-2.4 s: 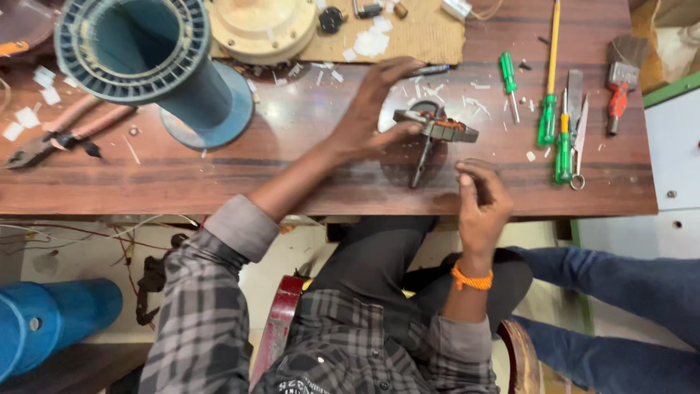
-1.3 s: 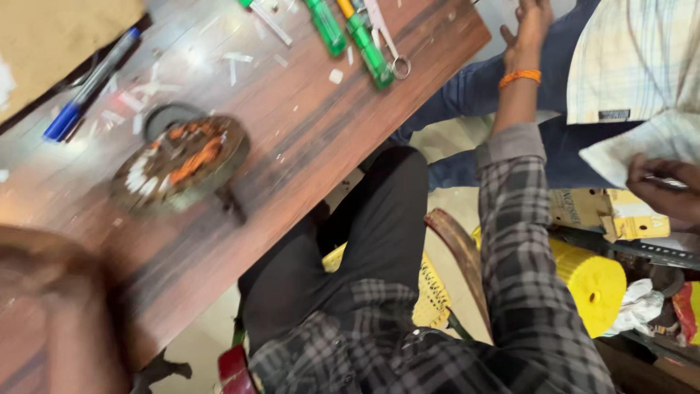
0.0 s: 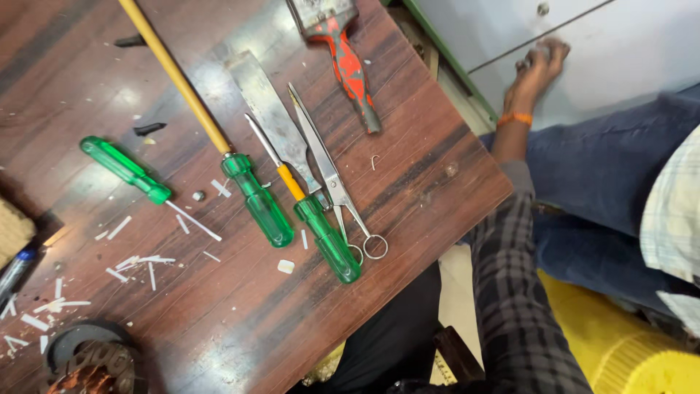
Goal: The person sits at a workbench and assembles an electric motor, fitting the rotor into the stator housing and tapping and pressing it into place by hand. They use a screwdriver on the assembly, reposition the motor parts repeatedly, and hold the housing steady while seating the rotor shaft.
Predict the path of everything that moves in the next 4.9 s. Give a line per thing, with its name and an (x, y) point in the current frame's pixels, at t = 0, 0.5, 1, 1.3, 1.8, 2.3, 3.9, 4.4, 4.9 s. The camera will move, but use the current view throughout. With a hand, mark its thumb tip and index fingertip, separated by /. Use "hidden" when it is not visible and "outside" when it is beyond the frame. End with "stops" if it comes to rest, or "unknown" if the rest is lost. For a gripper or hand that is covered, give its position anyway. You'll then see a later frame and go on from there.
white cabinet door: (612, 63) (602, 116) (652, 206) (658, 220) (664, 297) stops
white printed carton with blue logo: hidden hidden outside outside hidden hidden hidden (697, 49) (697, 113)
right hand: (542, 26)/(558, 18) (430, 144)/(434, 133) (455, 162)/(453, 147) (503, 198)/(495, 183) unknown

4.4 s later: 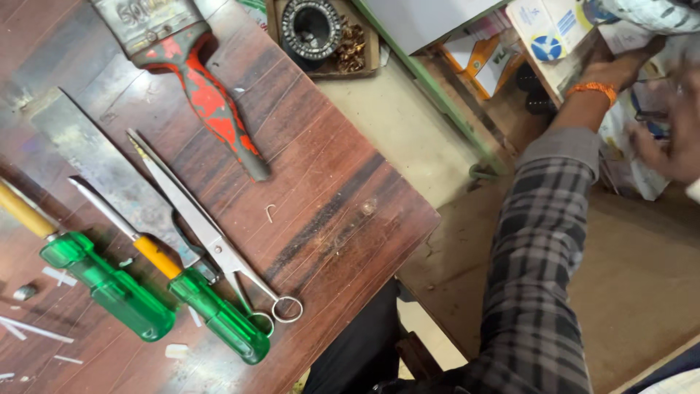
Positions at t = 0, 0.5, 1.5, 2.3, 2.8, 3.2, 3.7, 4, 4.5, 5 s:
white printed carton with blue logo: (626, 36) (628, 111) outside hidden hidden hidden hidden hidden hidden hidden
left hand: outside (544, 149)/(514, 111) outside outside outside outside outside outside outside outside
right hand: (627, 121)/(645, 77) (638, 92)/(640, 57) outside (469, 384)/(460, 369) (295, 385)/(289, 381) outside/(475, 365) (510, 332)/(522, 318) (440, 324)/(439, 316) (363, 341)/(360, 331) (373, 319)/(369, 311)

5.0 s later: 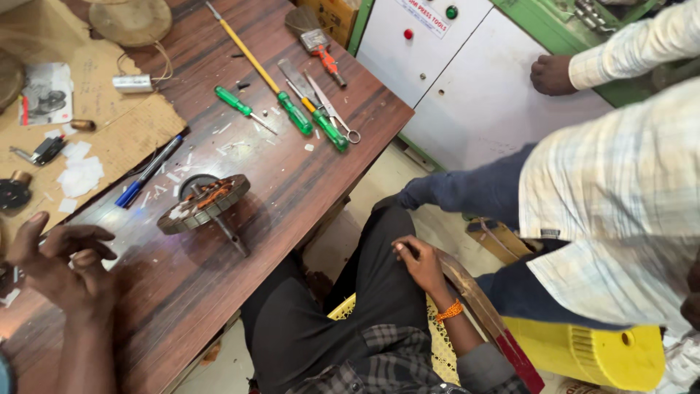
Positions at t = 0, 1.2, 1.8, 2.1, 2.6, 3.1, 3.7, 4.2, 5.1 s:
motor stator with copper windings and shaft: (205, 204) (204, 207) (209, 202) (208, 203) (210, 198) (225, 192) (224, 194) (227, 194) (216, 201)
small green screwdriver: (245, 111) (245, 111) (245, 111) (238, 109) (294, 153) (261, 197) (259, 216) (263, 206) (300, 168)
left hand: (85, 247)/(47, 225) (206, 238)/(171, 191) (225, 238)/(178, 190) (228, 236)/(186, 192) (228, 210)/(177, 179) (234, 199)/(212, 182) (234, 204)/(218, 180) (237, 204)/(219, 182) (238, 212)/(198, 177)
right hand: (397, 244)/(394, 244) (359, 215)/(354, 215) (228, 91)/(219, 63) (239, 106)/(233, 87) (300, 152)/(294, 132) (252, 201)/(260, 182) (247, 214)/(258, 199) (257, 204)/(256, 197) (290, 164)/(298, 157)

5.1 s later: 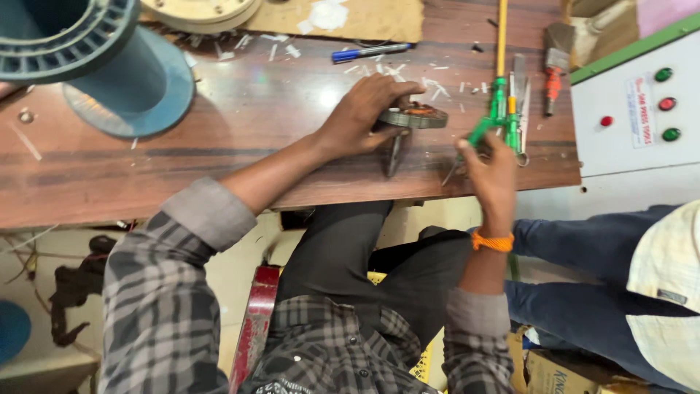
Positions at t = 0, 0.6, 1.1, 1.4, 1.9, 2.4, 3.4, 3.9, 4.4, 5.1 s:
small green screwdriver: (468, 148) (460, 119) stops
left hand: (409, 139)/(422, 87) (310, 39)/(314, 3) (271, 19)/outside (238, 4)/outside (238, 29)/(242, 16) (274, 48)/(281, 53) (301, 78)/(295, 84) (355, 118)/(350, 96) (377, 140)/(396, 115) (388, 145)/(408, 134)
right hand: (462, 138)/(469, 138) (471, 130)/(474, 125) (460, 127)/(459, 128) (452, 131)/(453, 130) (513, 165)/(501, 134) (544, 230)/(561, 209) (629, 211)/outside (460, 193)/(458, 185) (420, 146)/(426, 145) (407, 145)/(410, 133)

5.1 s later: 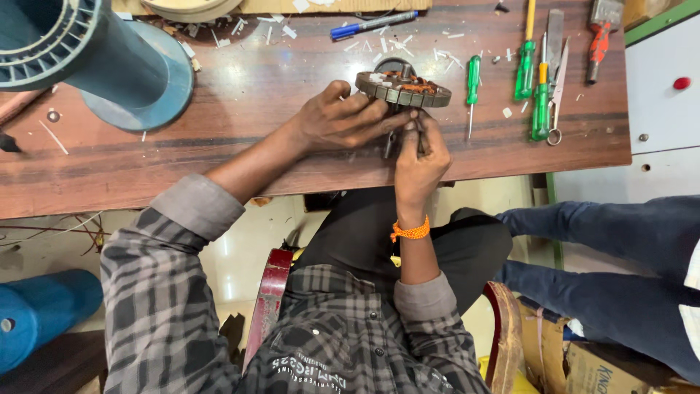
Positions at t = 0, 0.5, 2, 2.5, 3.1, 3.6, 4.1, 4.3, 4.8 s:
left hand: (391, 127)/(410, 114) (372, 118)/(380, 108) (408, 111)/(407, 81) (388, 96)/(415, 64) (382, 121)/(412, 95) (392, 121)/(397, 113) (400, 112)/(392, 112) (397, 106)/(390, 109) (409, 113)/(422, 77)
right hand: (413, 125)/(416, 111) (432, 149)/(434, 141) (469, 47)/(470, 48) (443, 126)/(443, 121) (412, 135)/(406, 126) (429, 143)/(432, 135) (419, 66)/(420, 60) (422, 60)/(425, 54) (451, 60)/(454, 58)

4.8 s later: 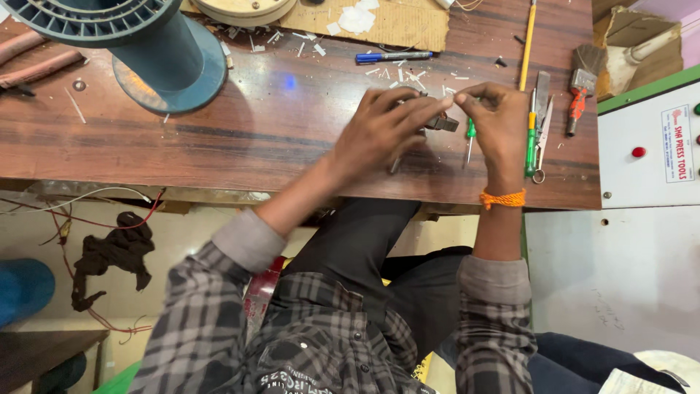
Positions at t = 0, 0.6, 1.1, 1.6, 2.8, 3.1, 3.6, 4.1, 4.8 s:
motor stator with copper windings and shaft: (423, 117) (422, 116) (419, 112) (414, 111) (423, 114) (425, 114) (427, 120) (427, 80) (433, 90)
left hand: (421, 137)/(440, 104) (405, 124)/(434, 95) (399, 143)/(410, 136) (405, 139)/(402, 132) (422, 136)/(417, 131) (423, 132)/(418, 129) (417, 128)/(458, 91) (425, 98)/(449, 55) (424, 101)/(438, 63)
right hand: (457, 99)/(459, 98) (425, 141)/(430, 138) (434, 174)/(439, 171) (430, 123)/(436, 122) (453, 93)/(461, 96) (450, 81)/(458, 83) (466, 106)/(466, 107) (457, 89)/(460, 87) (437, 117)/(439, 114)

